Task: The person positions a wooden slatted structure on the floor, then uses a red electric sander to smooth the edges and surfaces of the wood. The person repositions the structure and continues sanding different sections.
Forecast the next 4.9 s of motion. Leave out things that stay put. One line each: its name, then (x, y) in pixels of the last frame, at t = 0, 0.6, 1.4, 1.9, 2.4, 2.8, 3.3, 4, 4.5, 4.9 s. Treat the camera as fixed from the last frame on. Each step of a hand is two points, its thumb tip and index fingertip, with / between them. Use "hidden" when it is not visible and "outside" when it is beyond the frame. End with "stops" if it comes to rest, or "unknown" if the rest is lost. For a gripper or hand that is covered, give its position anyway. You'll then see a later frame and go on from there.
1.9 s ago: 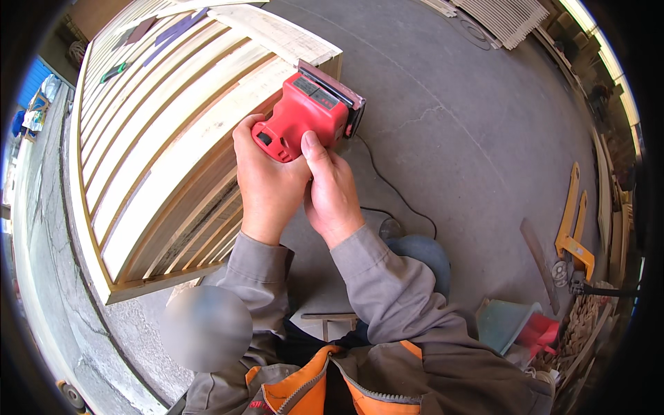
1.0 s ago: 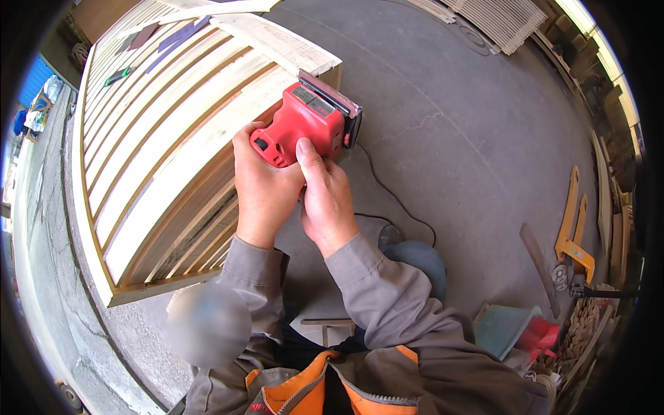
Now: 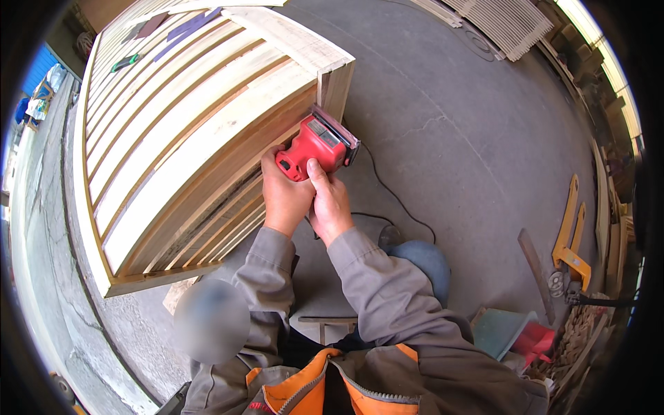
red electric sander: (319, 145) (317, 149) (316, 135) (316, 143) (316, 154) (315, 160) (313, 168) (313, 179) (312, 177) (308, 172)
left hand: (319, 167)/(281, 148) (313, 172)/(282, 152) (314, 161)/(272, 138) (312, 166)/(273, 146) (310, 174)/(279, 157) (311, 179)/(280, 163) (307, 186)/(282, 170) (308, 195)/(287, 181) (307, 193)/(283, 178) (304, 187)/(275, 173)
right hand: (315, 161)/(302, 158) (312, 166)/(303, 163) (313, 156)/(303, 151) (310, 162)/(301, 159) (310, 170)/(302, 169) (309, 177)/(305, 174) (307, 183)/(305, 180) (307, 192)/(307, 189) (306, 190)/(304, 186) (304, 185)/(302, 181)

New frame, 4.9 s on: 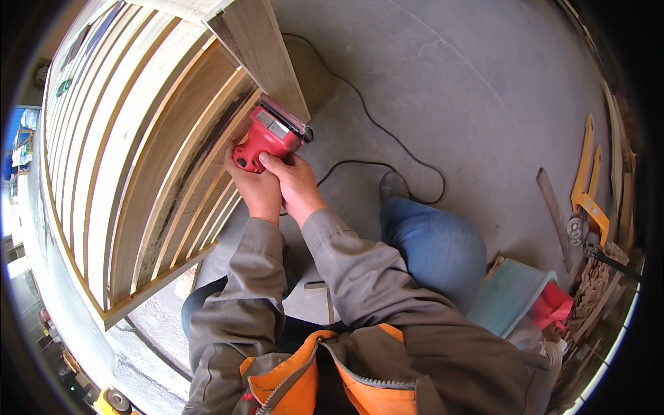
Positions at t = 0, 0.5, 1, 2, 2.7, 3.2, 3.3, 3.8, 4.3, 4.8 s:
red electric sander: (270, 135) (271, 139) (274, 139) (284, 143) (285, 151) (286, 156) stops
left hand: (269, 154)/(233, 145) (268, 156)/(244, 154) (267, 162)/(255, 156) (257, 146)/(270, 140) (263, 153)/(276, 152) (264, 157)/(276, 154) (265, 159)/(277, 156) stops
right hand: (264, 155)/(265, 147) (262, 157)/(262, 151) (262, 149)/(262, 146) (268, 152)/(270, 148) (272, 158)/(275, 154) (274, 162)/(276, 156) stops

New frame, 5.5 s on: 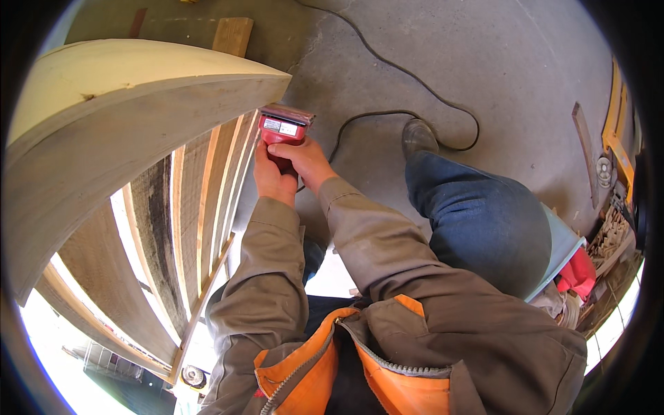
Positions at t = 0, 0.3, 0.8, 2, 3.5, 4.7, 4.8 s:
red electric sander: (283, 128) (281, 129) (282, 151) (293, 173) (274, 131) (287, 124) (288, 125)
left hand: (259, 141)/(272, 132) (256, 143)/(269, 131) (249, 169)/(269, 151) (302, 201)/(270, 182) (278, 156)/(246, 146) (291, 144)/(264, 136) (292, 143)/(266, 135)
right hand: (272, 149)/(273, 136) (271, 152)/(271, 137) (282, 184)/(274, 158) (292, 207)/(285, 176) (264, 150)/(262, 138) (275, 141)/(274, 129) (276, 140)/(276, 129)

